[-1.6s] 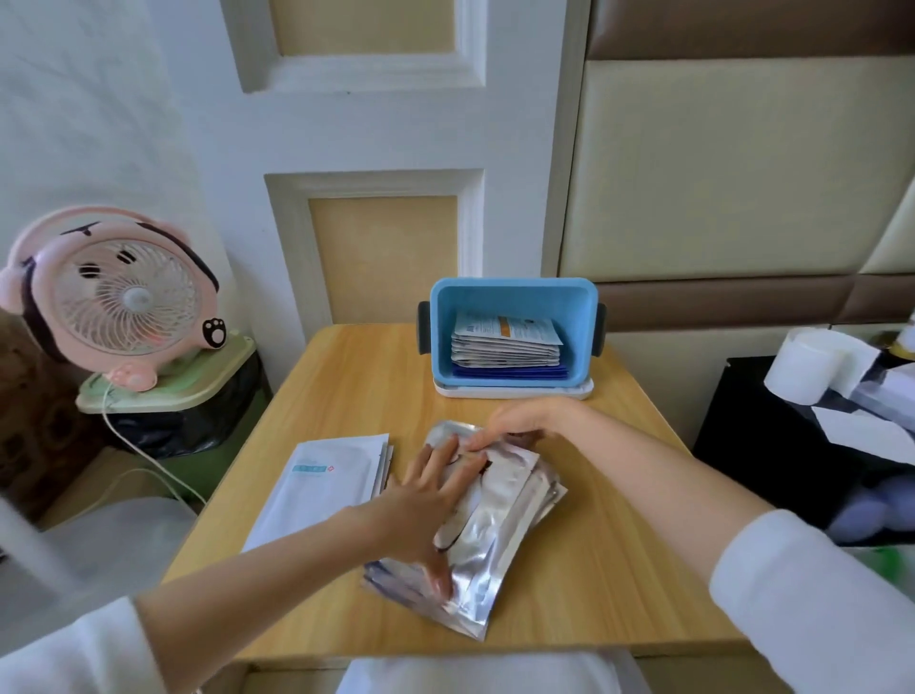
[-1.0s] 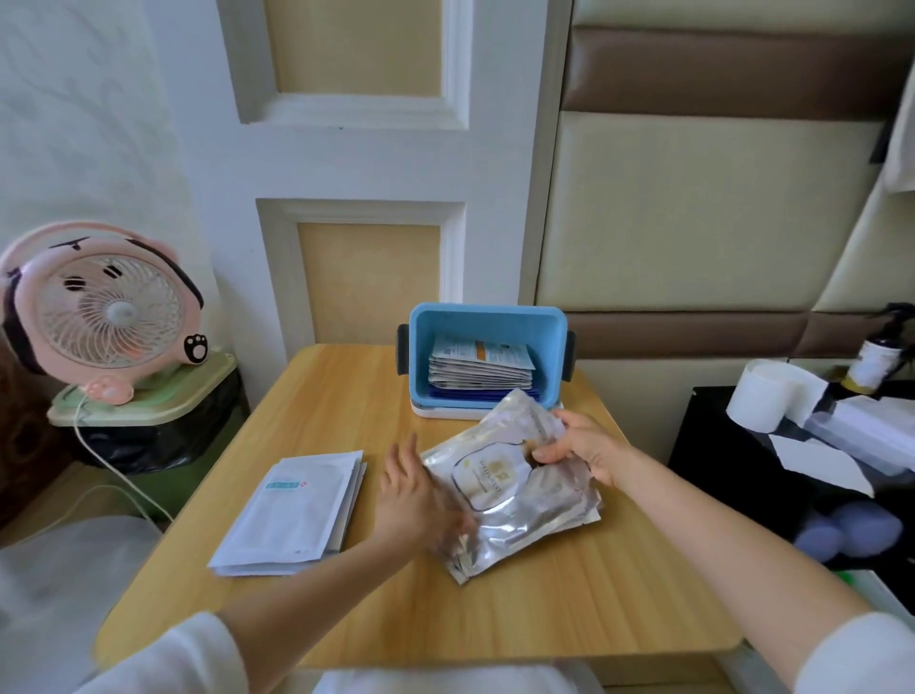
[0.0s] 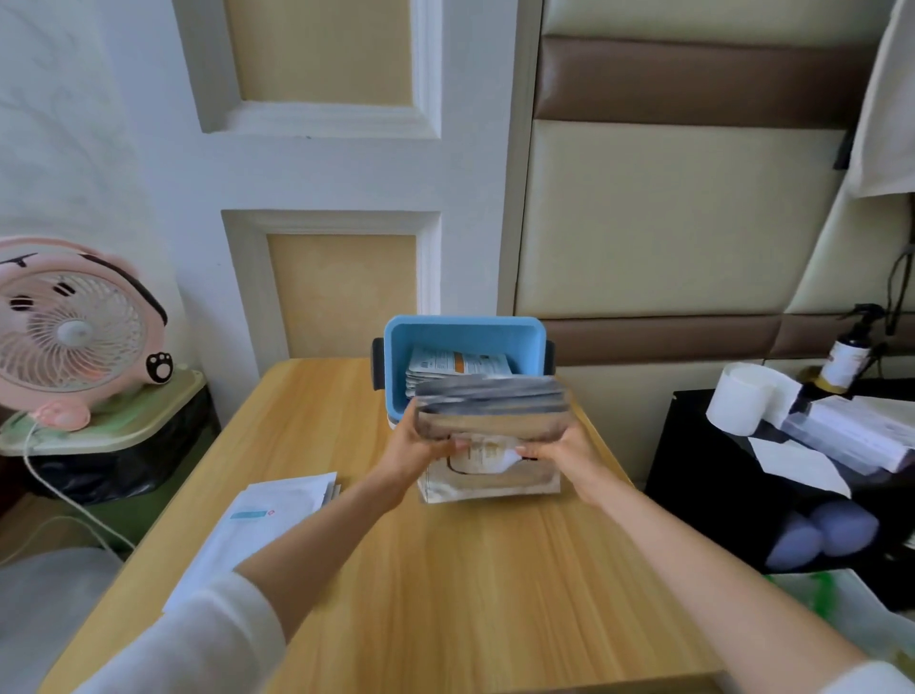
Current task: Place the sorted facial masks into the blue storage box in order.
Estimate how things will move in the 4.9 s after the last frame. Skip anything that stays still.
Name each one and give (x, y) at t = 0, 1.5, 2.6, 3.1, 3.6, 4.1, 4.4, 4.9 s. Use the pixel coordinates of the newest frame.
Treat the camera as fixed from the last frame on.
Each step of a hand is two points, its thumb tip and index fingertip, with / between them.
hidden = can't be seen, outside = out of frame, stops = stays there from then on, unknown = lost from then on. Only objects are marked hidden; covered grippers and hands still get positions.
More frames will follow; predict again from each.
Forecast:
stack of silver facial mask packets: (489, 436) (492, 453) (483, 444) (484, 374) (468, 370) (469, 360) (469, 361) (462, 359)
left hand: (465, 453)/(446, 415) (473, 465)/(451, 422) (457, 466)/(440, 432) (409, 380)/(421, 369) (429, 391)/(426, 347) (412, 365)/(416, 337) (411, 369)/(418, 335) (354, 422)/(311, 426)
right hand: (515, 455)/(525, 420) (512, 469)/(517, 445) (505, 458)/(519, 422) (531, 380)/(524, 368) (503, 391)/(501, 363) (515, 373)/(506, 342) (515, 376)/(513, 338) (478, 403)/(465, 391)

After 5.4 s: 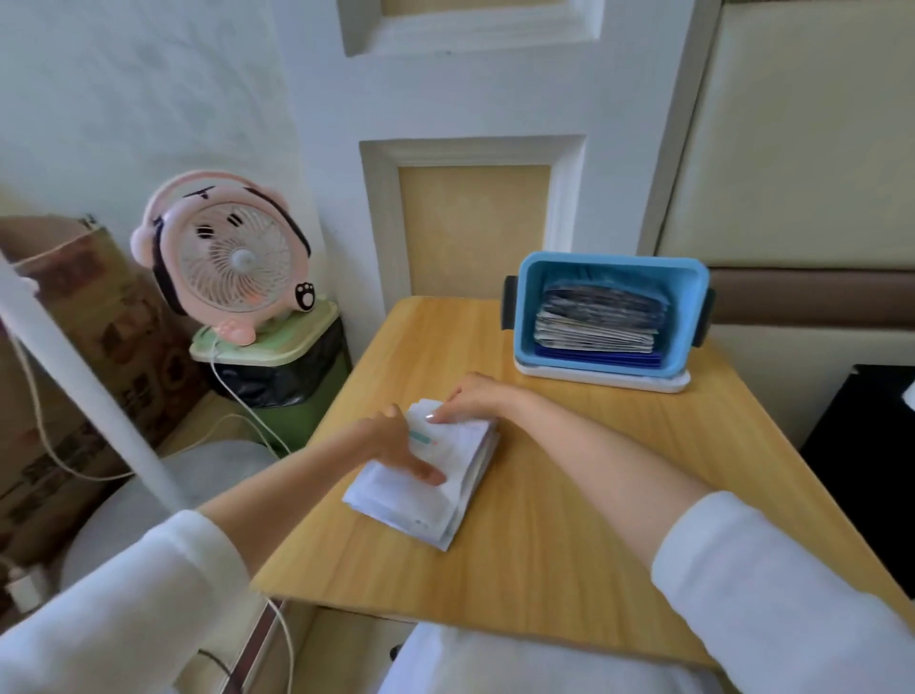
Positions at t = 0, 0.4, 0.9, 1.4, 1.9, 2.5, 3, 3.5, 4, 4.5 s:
stack of white facial mask packets: (426, 472) (500, 447) (621, 407) (616, 415) (624, 394) (627, 410) (629, 414) (639, 415) (650, 301) (631, 276)
left hand: (444, 477)/(388, 399) (499, 453)/(478, 392) (600, 412)/(578, 373) (598, 419)/(577, 385) (594, 410)/(576, 373) (590, 420)/(579, 386) (603, 431)/(573, 381) (603, 446)/(581, 386) (551, 310)/(543, 277) (532, 309)/(513, 297)
right hand: (425, 419)/(452, 406) (511, 435)/(508, 405) (631, 420)/(643, 380) (628, 429)/(636, 394) (631, 416)/(642, 383) (636, 405)/(647, 383) (643, 402)/(637, 394) (659, 402)/(650, 395) (682, 334)/(679, 304) (645, 304)/(649, 283)

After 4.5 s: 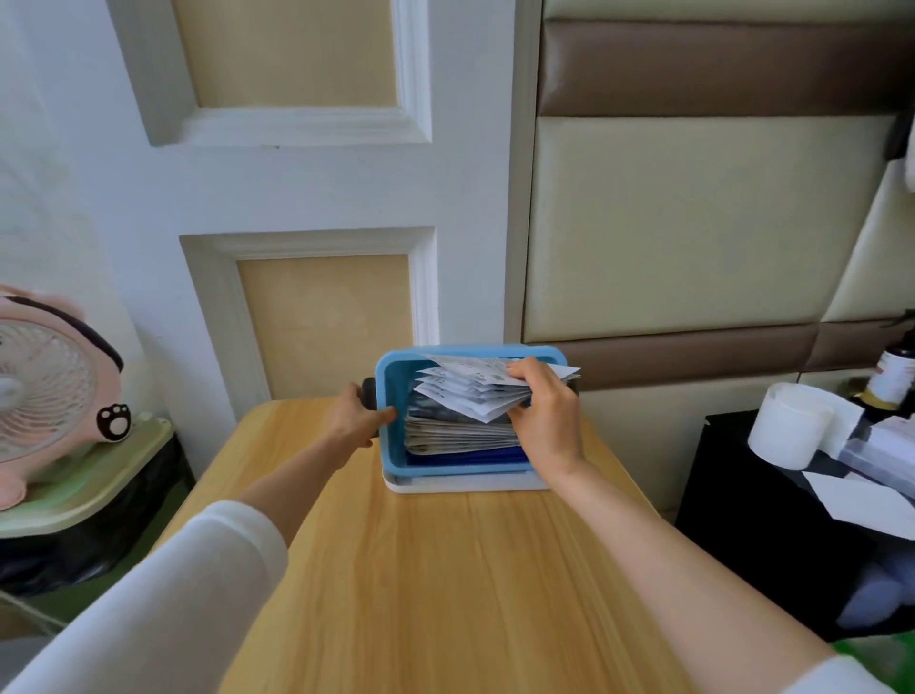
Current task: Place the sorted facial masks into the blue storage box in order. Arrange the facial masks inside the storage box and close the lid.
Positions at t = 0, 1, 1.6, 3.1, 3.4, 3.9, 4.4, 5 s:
stack of white facial mask packets: (479, 388) (441, 564) (455, 671) outside stops
blue storage box: (473, 412) (502, 605) (503, 679) outside (543, 689) outside outside (494, 568)
left hand: (397, 413)/(375, 400) (342, 615)/(340, 604) (458, 549)/(481, 479) (388, 611)/(369, 660) (365, 545)/(351, 538) outside/(294, 677) outside/(285, 643) outside/(326, 670)
right hand: (510, 401)/(509, 379) (520, 477)/(504, 466) (474, 564)/(476, 558) (454, 528)/(444, 513) (399, 455)/(385, 436) (575, 548)/(604, 569) (637, 577)/(623, 573) (481, 411)/(429, 351)

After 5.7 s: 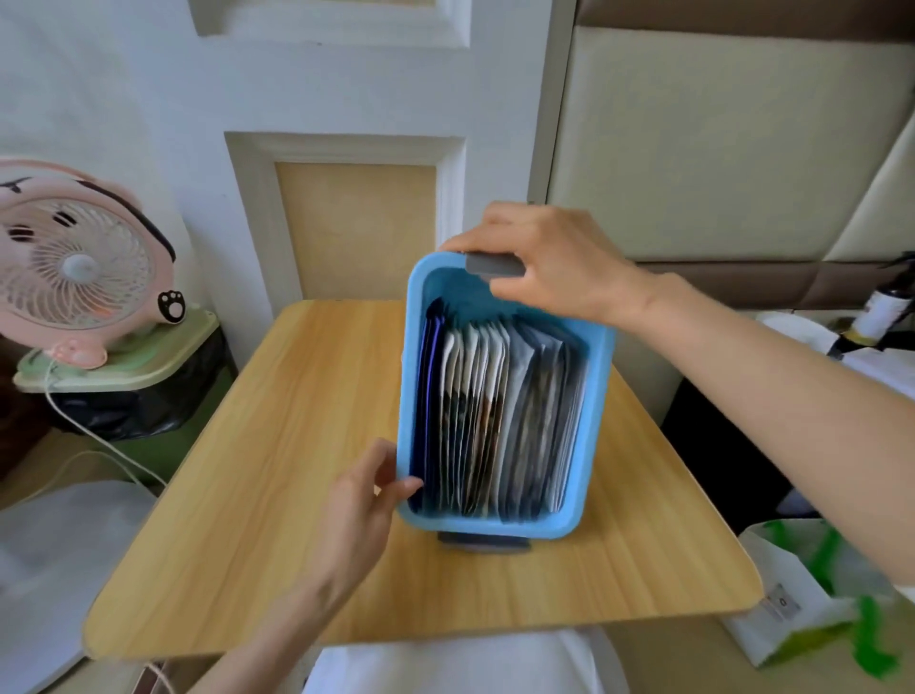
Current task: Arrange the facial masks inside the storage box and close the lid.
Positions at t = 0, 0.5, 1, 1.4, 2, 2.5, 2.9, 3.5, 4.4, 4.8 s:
stack of white facial mask packets: (568, 426) (568, 426) (428, 552) (445, 554) (453, 545) (468, 534) (464, 539) (467, 532) (483, 529) (482, 538)
blue storage box: (503, 398) (494, 501) stops
left hand: (416, 472)/(405, 479) (403, 395)/(410, 411) (316, 429)/(339, 418) (315, 513)/(371, 542) (416, 542)/(405, 541) (409, 499)/(405, 520) (396, 503)/(382, 523) (404, 552)/(405, 556) (409, 509)/(406, 520) (417, 539)/(410, 563)
right hand: (495, 272)/(442, 245) (580, 430)/(567, 437) (473, 537)/(460, 556) (487, 521)/(464, 548) (484, 540)/(465, 513) (516, 504)/(510, 513) (500, 525)/(495, 520) (539, 511)/(513, 515) (564, 513)/(588, 523) (542, 499)/(533, 500)

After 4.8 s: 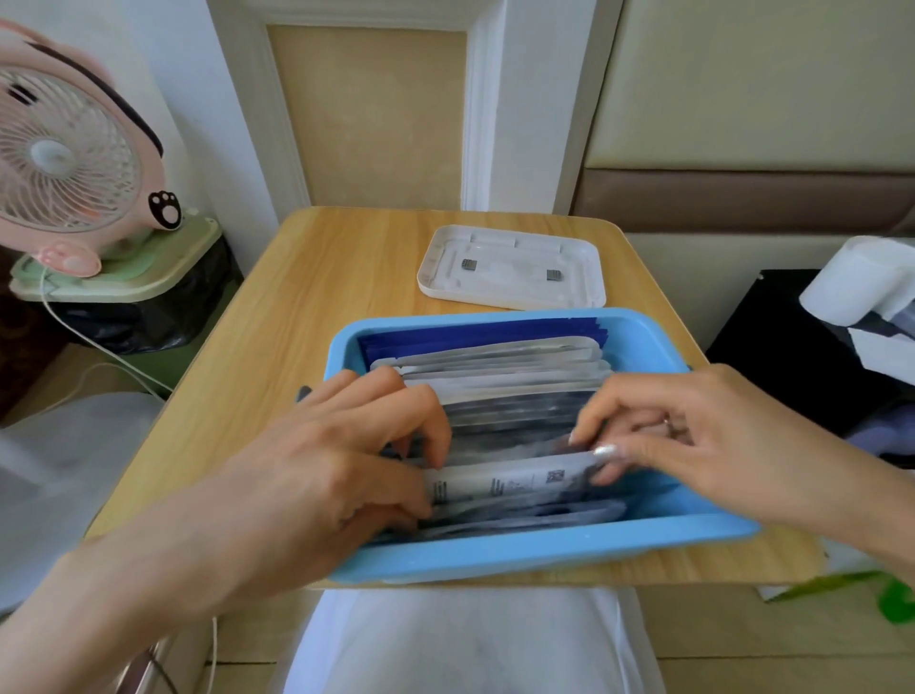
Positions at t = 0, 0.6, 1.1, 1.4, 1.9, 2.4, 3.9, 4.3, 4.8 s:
stack of white facial mask packets: (512, 501) (517, 503) (517, 490) (520, 491) (514, 493) (517, 486) (479, 501) (484, 506) (490, 489)
white MXFlower facial mask packet: (515, 479) (593, 379) (594, 318) (609, 297) (606, 282) (592, 269) hidden hidden hidden
left hand: (432, 498)/(422, 523) (450, 508)/(442, 509) (459, 512)/(460, 478) (451, 496)/(458, 487) (459, 479)/(445, 490) (450, 447)/(457, 440) (405, 452)/(423, 440) (404, 518)/(439, 476) (395, 538)/(453, 465)
right hand: (589, 456)/(579, 458) (661, 335)/(665, 343) (721, 320)/(706, 319) (739, 308)/(726, 303) (754, 312)/(738, 306) (712, 314)/(731, 319) (535, 493)/(563, 524) (518, 518)/(514, 528) (533, 488)/(564, 500)

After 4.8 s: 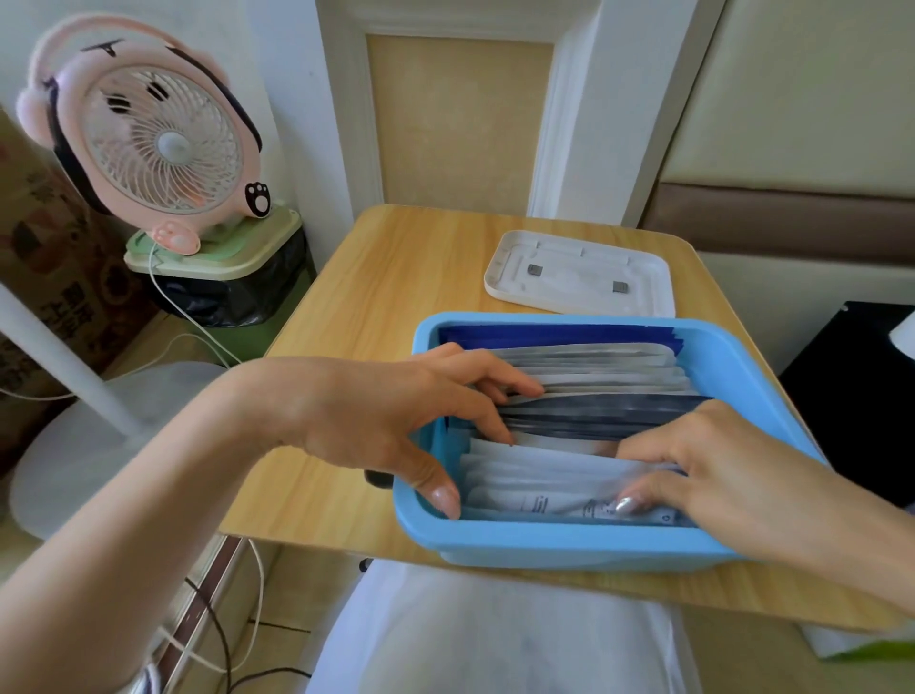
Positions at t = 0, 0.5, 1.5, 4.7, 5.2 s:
stack of white facial mask packets: (560, 484) (543, 491) (576, 485) hidden (593, 586)
left hand: (471, 515)/(526, 456) (472, 516)/(523, 474) (537, 489)/(514, 482) unknown

